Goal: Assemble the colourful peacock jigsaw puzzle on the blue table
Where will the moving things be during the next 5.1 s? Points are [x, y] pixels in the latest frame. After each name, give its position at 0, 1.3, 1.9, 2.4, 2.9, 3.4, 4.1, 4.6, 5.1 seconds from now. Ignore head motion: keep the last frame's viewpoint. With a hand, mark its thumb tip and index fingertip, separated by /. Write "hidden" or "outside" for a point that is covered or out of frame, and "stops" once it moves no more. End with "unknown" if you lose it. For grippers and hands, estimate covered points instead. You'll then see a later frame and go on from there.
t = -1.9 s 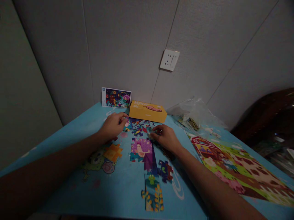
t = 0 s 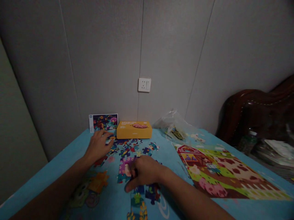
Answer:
teal puzzle piece with white figure: [151, 148] [143, 139] [132, 148] [128, 160] [125, 167] [116, 187] [119, 184] [110, 161] hidden
left hand: [115, 141]/[115, 137] [125, 179]/[133, 155] [128, 152]/[129, 149] [128, 154]/[125, 159] [126, 161]/[123, 161] [120, 179]/[113, 179] [125, 174]/[118, 178] [114, 151]/[108, 157] [123, 155]/[125, 146]
right hand: [126, 194]/[135, 180] [143, 141]/[146, 145] [132, 151]/[136, 157] [131, 152]/[136, 161] [129, 157]/[133, 165] [128, 161]/[133, 169] [128, 163]/[132, 169] [141, 149]/[141, 154] [143, 151]/[143, 146]

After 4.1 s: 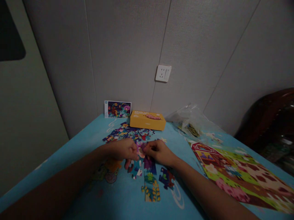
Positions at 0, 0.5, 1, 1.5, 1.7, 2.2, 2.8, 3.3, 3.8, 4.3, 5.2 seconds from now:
teal puzzle piece with white figure: [134, 168] [124, 146] hidden hidden hidden hidden hidden hidden hidden hidden hidden
dark purple puzzle piece: hidden hidden hidden hidden hidden hidden [161, 138] [160, 135] [155, 137] [152, 140] [160, 132]
left hand: [139, 160]/[133, 163] [128, 138]/[123, 142] [136, 142]/[137, 134] [141, 141]/[143, 137] [138, 138]/[139, 138] [130, 133]/[133, 132] [128, 134]/[132, 131] stops
right hand: [143, 150]/[145, 157] [154, 139]/[154, 144] [155, 142]/[155, 137] [157, 142]/[154, 138] [156, 142]/[154, 138] [158, 141]/[163, 138] [157, 141]/[166, 143] [159, 134]/[159, 134] [154, 136]/[154, 131] [152, 138]/[154, 133] [162, 133]/[163, 134]

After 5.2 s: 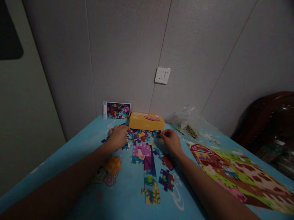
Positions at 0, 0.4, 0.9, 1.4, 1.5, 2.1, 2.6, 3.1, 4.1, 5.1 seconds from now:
assembled puzzle section with pink bird and frog: [149, 167] [149, 167] [149, 167] [149, 167] [149, 167] [149, 167] [149, 167] [149, 167] [149, 167] [150, 176]
dark purple puzzle piece: [159, 134] [158, 136] [158, 136] [157, 136] [157, 136] [157, 136] [157, 137] [157, 137] [154, 140] [148, 144]
left hand: [125, 135]/[129, 132] [125, 135]/[129, 132] [125, 135]/[129, 132] [125, 135]/[130, 132] [125, 135]/[130, 132] [134, 138]/[136, 135] [138, 139]/[137, 135] [129, 133]/[133, 131] [133, 137]/[134, 136] [141, 157]/[144, 141]
right hand: [161, 135]/[162, 135] [160, 136]/[160, 137] [159, 137]/[160, 137] [159, 137]/[160, 138] [159, 137]/[160, 138] [159, 138]/[160, 138] [158, 138]/[159, 138] [157, 138]/[158, 138] [156, 143]/[152, 140] [149, 144]/[149, 142]

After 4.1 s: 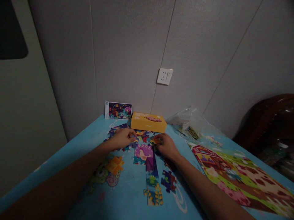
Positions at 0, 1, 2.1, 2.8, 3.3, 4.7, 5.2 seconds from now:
assembled puzzle section with pink bird and frog: [151, 168] [152, 177] [155, 176] stops
dark purple puzzle piece: [156, 141] [150, 144] [151, 145] [151, 145] [152, 146] hidden hidden
left hand: [135, 137]/[136, 136] [143, 158]/[146, 142] [139, 167]/[143, 153] [140, 167]/[147, 153] [141, 168]/[152, 157] [141, 148]/[144, 142] [140, 147]/[142, 143]
right hand: [158, 144]/[154, 140] [151, 144]/[151, 143] [154, 144]/[153, 143] [153, 146]/[154, 144] [153, 151]/[151, 146] [149, 150]/[145, 141] [149, 152]/[146, 149]

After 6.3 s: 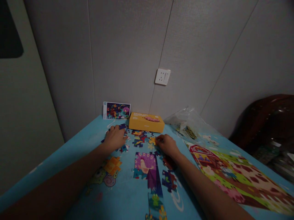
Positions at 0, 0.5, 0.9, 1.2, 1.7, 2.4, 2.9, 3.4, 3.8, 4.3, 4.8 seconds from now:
dark purple puzzle piece: hidden hidden hidden hidden hidden hidden hidden [141, 149] [145, 145] [150, 147] [145, 140]
puzzle piece with turquoise leaf pattern: hidden hidden hidden hidden hidden [130, 131] [132, 128] [144, 132] [141, 132] [143, 148] [143, 147]
left hand: [127, 136]/[125, 133] [125, 128]/[127, 128] [125, 125]/[122, 119] [132, 141]/[130, 134] [128, 129]/[131, 129] [130, 137]/[133, 133] [133, 136]/[136, 132] [143, 140]/[146, 139] [144, 138]/[146, 136] [142, 145]/[146, 150] [139, 137]/[145, 133]
right hand: [157, 141]/[157, 140] [158, 141]/[157, 140] [158, 141]/[157, 140] [158, 142]/[157, 141] [158, 142]/[157, 141] [158, 142]/[156, 141] [157, 142]/[155, 141] [142, 147]/[142, 149] [148, 139]/[147, 142] [148, 138]/[147, 140] [147, 142]/[147, 143]

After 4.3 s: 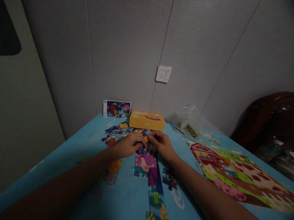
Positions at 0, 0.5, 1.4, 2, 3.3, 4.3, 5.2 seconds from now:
dark purple puzzle piece: [151, 145] [146, 138] [145, 136] [146, 146] [149, 145] [150, 145] hidden
puzzle piece with turquoise leaf pattern: [143, 146] [143, 146] [143, 145] [138, 143] [141, 145] [141, 143] [143, 139]
left hand: [142, 143]/[146, 148] [139, 135]/[145, 131] [148, 148]/[147, 133] [140, 139]/[142, 138] [140, 144]/[143, 144] [142, 140]/[143, 139] [140, 135]/[142, 133]
right hand: [149, 137]/[147, 138] [148, 140]/[147, 141] [145, 140]/[145, 142] [149, 148]/[145, 145] [151, 147]/[149, 143] [152, 146]/[149, 145] [143, 146]/[145, 147]

